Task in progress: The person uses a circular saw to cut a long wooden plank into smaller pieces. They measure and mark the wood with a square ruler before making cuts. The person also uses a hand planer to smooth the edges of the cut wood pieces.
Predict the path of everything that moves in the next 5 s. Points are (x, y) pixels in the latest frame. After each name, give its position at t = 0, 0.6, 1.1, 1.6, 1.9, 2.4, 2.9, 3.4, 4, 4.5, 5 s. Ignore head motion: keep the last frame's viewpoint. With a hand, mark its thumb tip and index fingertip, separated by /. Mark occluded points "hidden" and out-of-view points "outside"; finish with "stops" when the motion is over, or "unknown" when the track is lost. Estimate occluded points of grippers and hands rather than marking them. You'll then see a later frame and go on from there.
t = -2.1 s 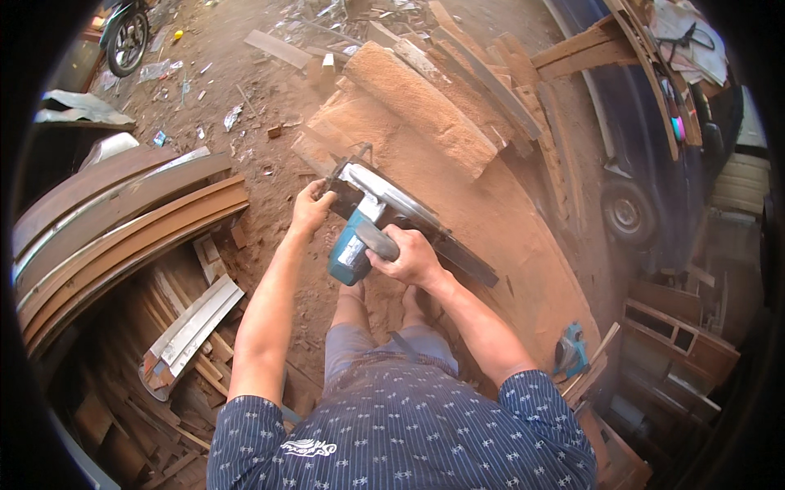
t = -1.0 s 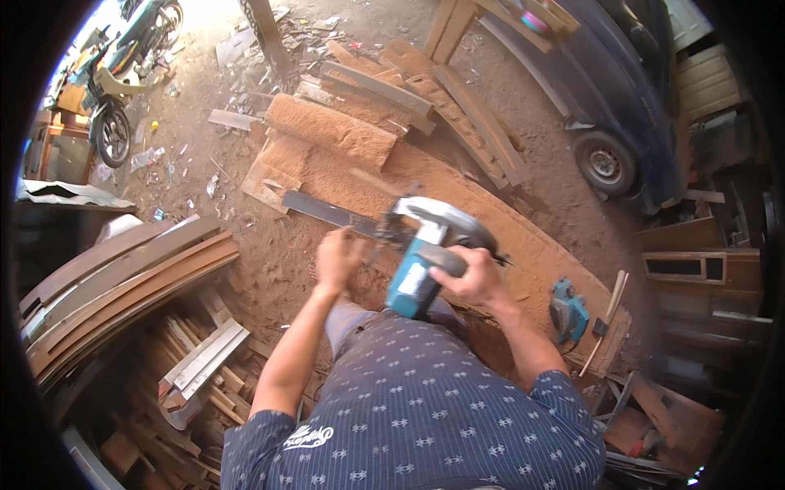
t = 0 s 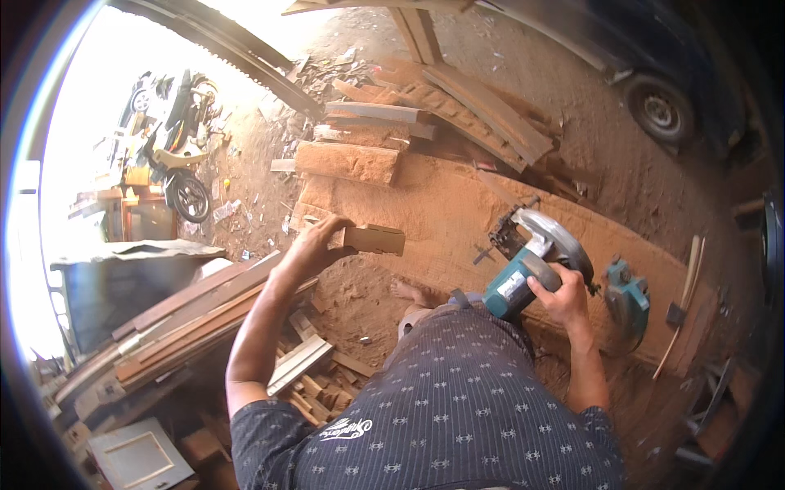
teal circular saw: (530, 260) (543, 278) (507, 278) (453, 264) (440, 265) (424, 260) (370, 250) (321, 237) (269, 225) (247, 224) (282, 234)
pale wooden plank with dark streak: (358, 236) (417, 232) (417, 233) (403, 222) stops
left hand: (351, 253)/(350, 226) (358, 242)/(351, 221) (353, 228)/(353, 212) (392, 252)/(389, 237) (453, 249)/(450, 254) (434, 248)/(428, 243) (401, 241)/(401, 239) (368, 235)/(369, 235) (323, 229)/(325, 229) (302, 227)/(305, 226) (328, 234)/(333, 235)
right hand: (534, 278)/(541, 270) (568, 289)/(570, 286) (524, 290)/(528, 285) (478, 294)/(491, 289) (481, 287)/(490, 278) (468, 273)/(476, 263) (423, 264)/(433, 255) (377, 254)/(385, 247) (320, 245)/(329, 236) (292, 242)/(304, 234) (344, 240)/(354, 225)

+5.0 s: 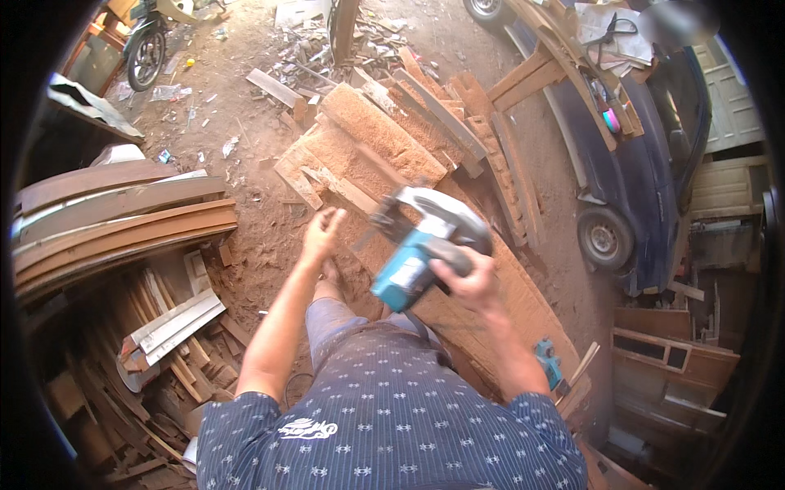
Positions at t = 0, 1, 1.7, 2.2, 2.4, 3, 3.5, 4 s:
teal circular saw: (423, 241) (528, 324) (543, 321) stops
pale wooden plank with dark streak: (362, 206) (384, 294) (374, 292) (355, 280) (357, 279) (354, 280) (366, 244) (442, 196)
thin wooden offcut strip: hidden (371, 254) (375, 250) (392, 254) (380, 206) (319, 114) (298, 83) (298, 83)
left hand: (344, 214)/(334, 211) (358, 277)/(364, 274) (379, 286)/(375, 275) (371, 292)/(351, 282) (371, 288)/(358, 276) (343, 268)/(355, 263) (328, 227)/(347, 219) (391, 257)/(366, 232)
right hand: (437, 263)/(440, 247) (499, 328)/(501, 324) (386, 287)/(392, 268) (405, 295)/(408, 272) (405, 244)/(406, 219) (366, 274)/(365, 270) (378, 218)/(361, 225) (441, 214)/(439, 216)

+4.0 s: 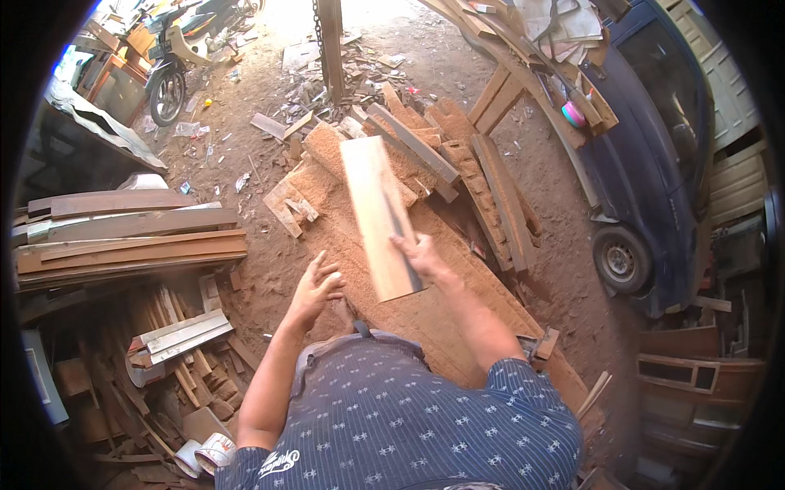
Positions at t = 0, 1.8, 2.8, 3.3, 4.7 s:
pale wooden plank with dark streak: (380, 218) (464, 146) stops
brown wooden plank with stepped edge: (331, 149) (348, 200) (349, 247) (349, 262) (346, 266)
left hand: (336, 276)/(323, 256) (286, 326)/(280, 325) (390, 289)/(365, 273) (355, 280)/(361, 282) (293, 328)/(292, 330)
right hand: (392, 237)/(399, 241) (366, 230)/(369, 235) (352, 265)/(373, 250) (368, 279)/(372, 257) (395, 326)/(407, 301)

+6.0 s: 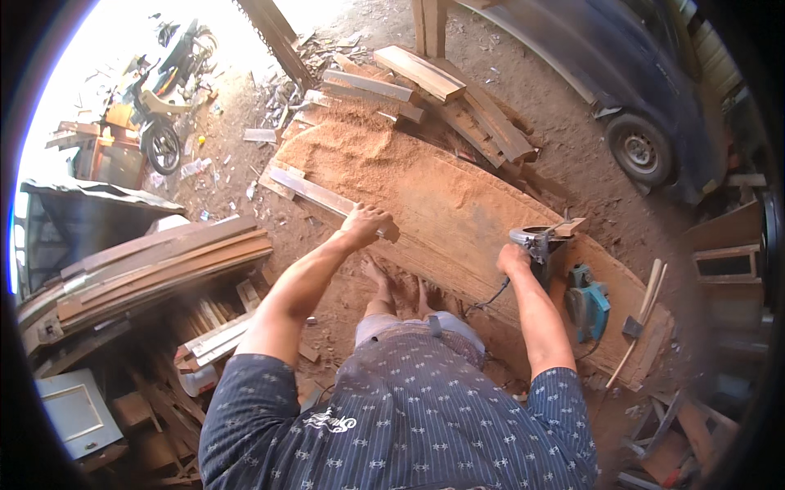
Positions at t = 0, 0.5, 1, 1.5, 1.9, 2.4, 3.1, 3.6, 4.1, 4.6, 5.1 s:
brown wooden plank with stepped edge: (329, 200) (290, 190) (308, 186) (332, 235) (343, 247) (383, 262) (379, 242) (385, 210) (389, 211) (385, 213) (380, 212)
steel try square with red handle: hidden hidden hidden hidden hidden (466, 163) (446, 143) (444, 150) (445, 151) (436, 148) (427, 145)
left hand: (377, 234)/(390, 218) (275, 200)/(286, 170) (293, 196)/(305, 163) (332, 261)/(312, 230) (336, 277)/(313, 238) (368, 308)/(343, 262) (364, 268)/(339, 234) (367, 240)/(332, 211) (371, 241)/(336, 219) (366, 243)/(333, 221) (363, 247)/(326, 215)
right hand: (507, 260)/(507, 258) (501, 262)/(501, 260) (498, 259)/(500, 260) (454, 266)/(461, 254) (443, 182)/(440, 188) (475, 159)/(476, 158) (448, 150)/(449, 151) (513, 114)/(506, 136) (497, 115)/(497, 133) (489, 109)/(489, 126) (481, 108)/(480, 124)

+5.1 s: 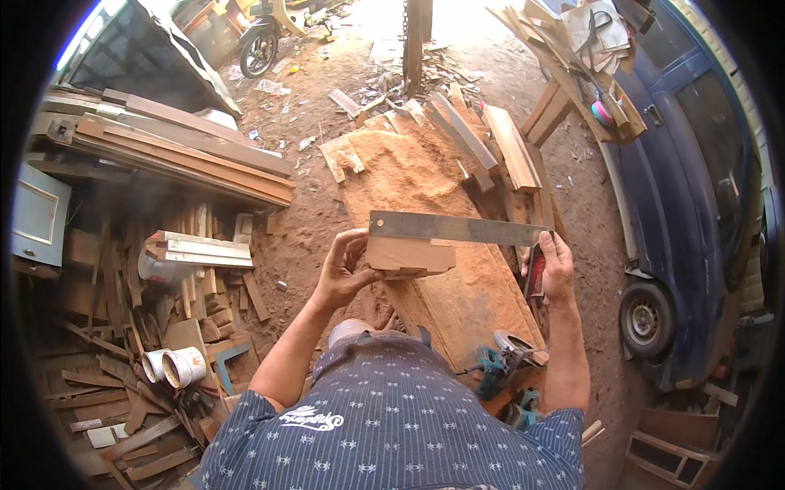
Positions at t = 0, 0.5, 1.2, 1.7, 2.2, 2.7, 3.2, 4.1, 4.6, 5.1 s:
brown wooden plank with stepped edge: (411, 256) (412, 258) (415, 259) (416, 258) (410, 262) (375, 306) (379, 307) (338, 294) (357, 307) (358, 308)
steel try square with red handle: (486, 232) (486, 230) (488, 232) (487, 234) (493, 209) (403, 271) (396, 273) (374, 258) (359, 271) (358, 272)
left hand: (382, 279)/(369, 232) (385, 282)/(368, 238) (387, 281)/(371, 239) (388, 280)/(373, 238) (381, 285)/(368, 241) (343, 330)/(342, 286) (351, 331)/(347, 284) (339, 306)/(316, 266) (363, 344)/(341, 288) (365, 345)/(345, 290)
right hand: (547, 231)/(537, 242) (547, 230)/(537, 241) (547, 232)/(535, 241) (546, 236)/(535, 246) (546, 236)/(535, 243) (428, 299)/(421, 287) (431, 306)/(425, 297) (401, 302)/(399, 293) (384, 308)/(381, 298) (385, 308)/(380, 298)

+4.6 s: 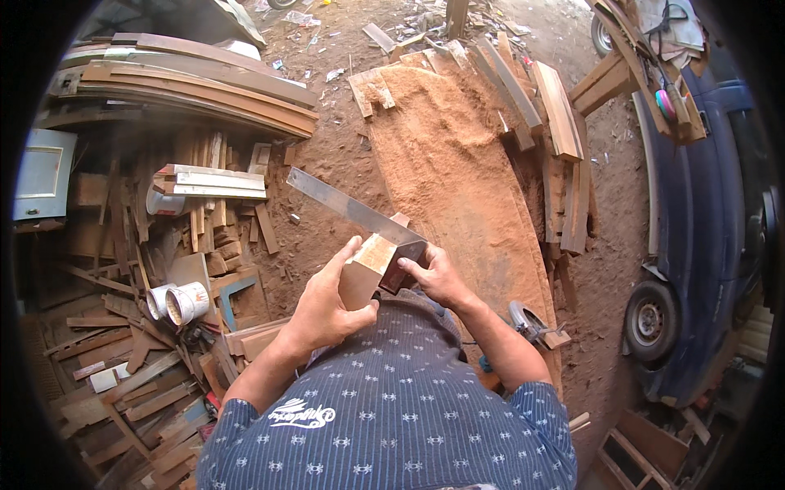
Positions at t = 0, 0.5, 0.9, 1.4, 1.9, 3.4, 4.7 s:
brown wooden plank with stepped edge: (370, 263) (371, 265) (369, 264) (414, 236) (409, 243) (408, 184) (439, 197)
steel try square with red handle: (378, 223) (377, 223) (374, 213) (466, 188) (451, 189) (509, 197) (509, 197)
left hand: (373, 306)/(354, 239) (375, 309)/(359, 242) (367, 307)/(362, 239) (379, 279)/(392, 217) (390, 289)/(401, 223) (344, 123)/(334, 101) (400, 136)/(400, 118)
right hand: (400, 263)/(397, 251) (401, 263)/(397, 250) (406, 256)/(403, 245) (474, 223)/(474, 222) (465, 222)/(464, 221) (421, 229)/(438, 213) (435, 245)/(459, 239)

